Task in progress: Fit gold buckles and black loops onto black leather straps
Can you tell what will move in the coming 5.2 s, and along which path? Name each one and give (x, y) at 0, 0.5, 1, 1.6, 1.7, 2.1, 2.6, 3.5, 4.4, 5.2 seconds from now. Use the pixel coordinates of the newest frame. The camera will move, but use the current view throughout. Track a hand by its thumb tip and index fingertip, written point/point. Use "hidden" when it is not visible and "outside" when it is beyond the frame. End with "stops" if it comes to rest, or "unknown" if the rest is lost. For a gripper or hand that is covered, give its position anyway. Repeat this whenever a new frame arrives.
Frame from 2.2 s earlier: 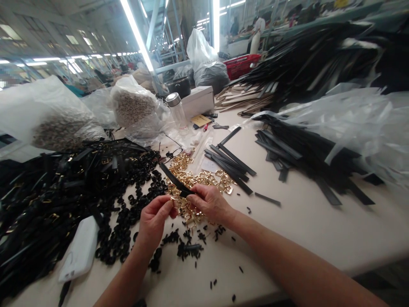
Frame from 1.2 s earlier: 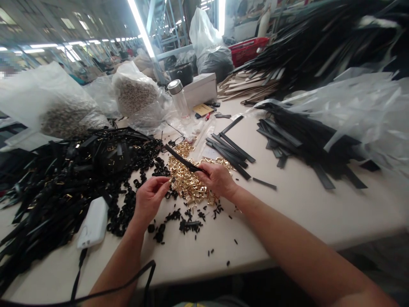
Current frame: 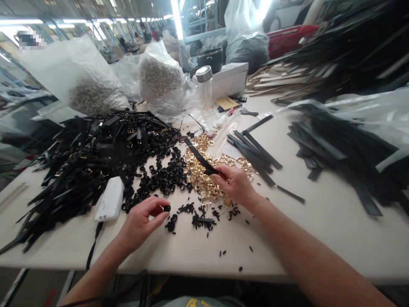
black leather strap with buckle: (203, 159) (205, 157) (201, 164) (197, 163) (196, 163) (197, 165) (196, 166) (200, 171) (202, 170) (206, 164)
small black loop: (167, 208) (195, 173) (201, 175) (202, 176) (203, 176) (205, 178) (205, 180) (205, 181) (206, 182) (198, 178)
left hand: (168, 213)/(169, 207) (195, 173)/(192, 170) (200, 177)/(196, 177) (199, 178)/(195, 174) (200, 180)/(197, 174) (201, 182)/(202, 176) (201, 184)/(204, 178) (202, 183)/(201, 181) (204, 183)/(203, 181) (200, 176)/(197, 175)
right hand: (213, 175)/(214, 177) (213, 174)/(212, 177) (209, 179)/(211, 182) (209, 180)/(212, 185) (209, 181)/(211, 184) (209, 183)/(210, 185) (209, 184)/(211, 186) (210, 183)/(214, 188) (211, 180)/(207, 173) (211, 177)/(210, 177)

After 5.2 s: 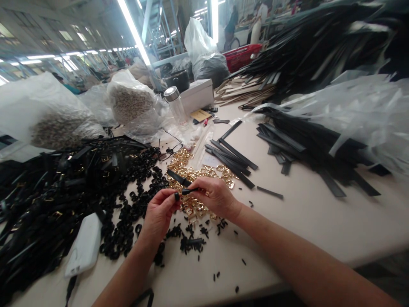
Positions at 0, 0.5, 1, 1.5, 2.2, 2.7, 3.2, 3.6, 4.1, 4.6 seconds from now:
black leather strap with buckle: (183, 181) (182, 185) (180, 184) (181, 184) (182, 187) (177, 191) (167, 186) (169, 184) (172, 184) (167, 192)
small black loop: (177, 197) (179, 197) (180, 198) (184, 197) (185, 197) (184, 195) (183, 194) (182, 195) (185, 192) (183, 196)
right hand: (189, 193)/(189, 193) (187, 198)/(187, 196) (187, 196)/(187, 197) (187, 197)/(190, 198) (187, 197)/(187, 196) (190, 195)/(181, 181) (188, 196)/(180, 182) (183, 199)/(177, 202) (189, 198)/(193, 204) (187, 199)/(191, 205)

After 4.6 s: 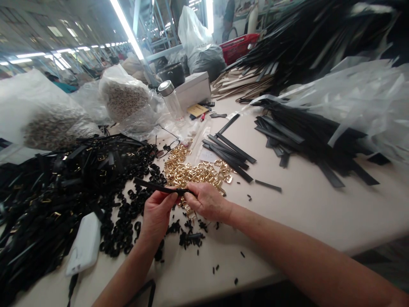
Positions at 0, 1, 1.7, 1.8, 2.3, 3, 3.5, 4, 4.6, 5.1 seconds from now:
black leather strap with buckle: (164, 188) (162, 195) (165, 191) (161, 190) (51, 202) hidden hidden hidden hidden hidden
black leather strap: hidden hidden hidden hidden hidden (215, 154) (216, 153) (217, 150) (211, 158) (210, 161)
left hand: (177, 194)/(173, 190) (178, 195)/(179, 192) (175, 190)/(179, 189) (168, 188)/(171, 186) (63, 192)/(65, 190) (55, 195)/(38, 189) (162, 195)/(160, 180) (163, 193)/(163, 182) (167, 195)/(169, 185) (169, 195)/(170, 184)
right hand: (185, 195)/(189, 201) (185, 200)/(190, 205) (184, 197)/(187, 199) (189, 188)/(185, 186) (199, 179)/(196, 173) (229, 145)/(229, 144) (226, 157)/(226, 155) (228, 151)/(226, 151) (220, 159)/(221, 162) (217, 156)/(217, 160)

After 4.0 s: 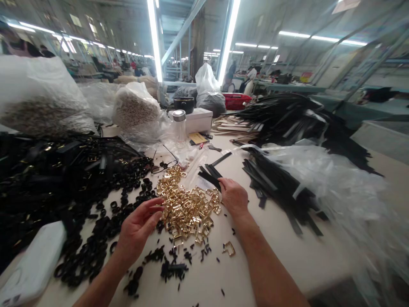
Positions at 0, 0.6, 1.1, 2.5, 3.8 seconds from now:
black leather strap: (213, 181) (206, 187) (206, 189) (174, 216) (177, 222)
black leather strap: hidden hidden (203, 184) (209, 192) (209, 192)
left hand: (159, 213)/(161, 201) (164, 216)/(166, 206) (165, 216)/(167, 205) (166, 211)/(164, 198) (171, 222)/(172, 223)
right hand: (221, 184)/(218, 182) (212, 189)/(212, 191) (212, 186)/(211, 189) (177, 227)/(177, 211) (177, 221)/(181, 225)

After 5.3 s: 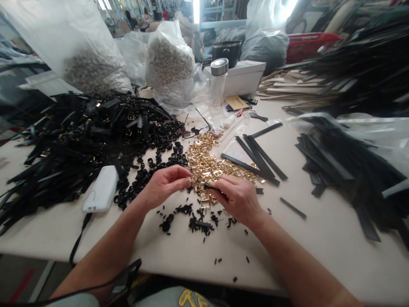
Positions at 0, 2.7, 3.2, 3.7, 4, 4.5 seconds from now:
black leather strap: (216, 187) (216, 184) (216, 177) (229, 167) (226, 168) (226, 169)
small black loop: (165, 227) (165, 227) (165, 227) (155, 196) (181, 185) (187, 187)
left hand: (191, 182)/(192, 179) (209, 184)/(206, 182) (172, 209)/(171, 208) (155, 201)/(160, 195) (179, 184)/(180, 183) (193, 190)/(195, 188)
right hand: (210, 188)/(213, 192) (213, 189)/(212, 188) (217, 180)/(218, 182) (231, 170)/(229, 171) (228, 171)/(228, 172) (228, 172)/(228, 174)

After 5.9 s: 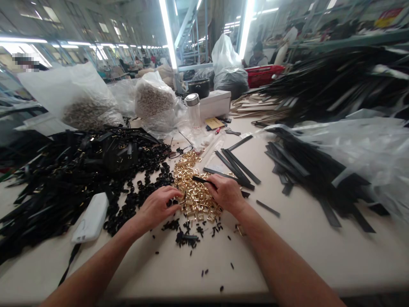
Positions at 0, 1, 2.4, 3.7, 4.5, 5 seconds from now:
black leather strap: (204, 181) (204, 182) (199, 189) (195, 190) stops
gold buckle: (181, 200) (186, 187) (196, 188) (194, 189) stops
left hand: (180, 205)/(183, 199) (186, 183)/(185, 185) (192, 190)/(192, 186) (194, 192)/(190, 188) (196, 194)/(190, 193) (190, 189)/(188, 189)
right hand: (206, 183)/(207, 185) (206, 185)/(208, 190) (199, 191)/(200, 194) (199, 193)/(200, 198) (200, 193)/(202, 197) (202, 194)/(204, 198)

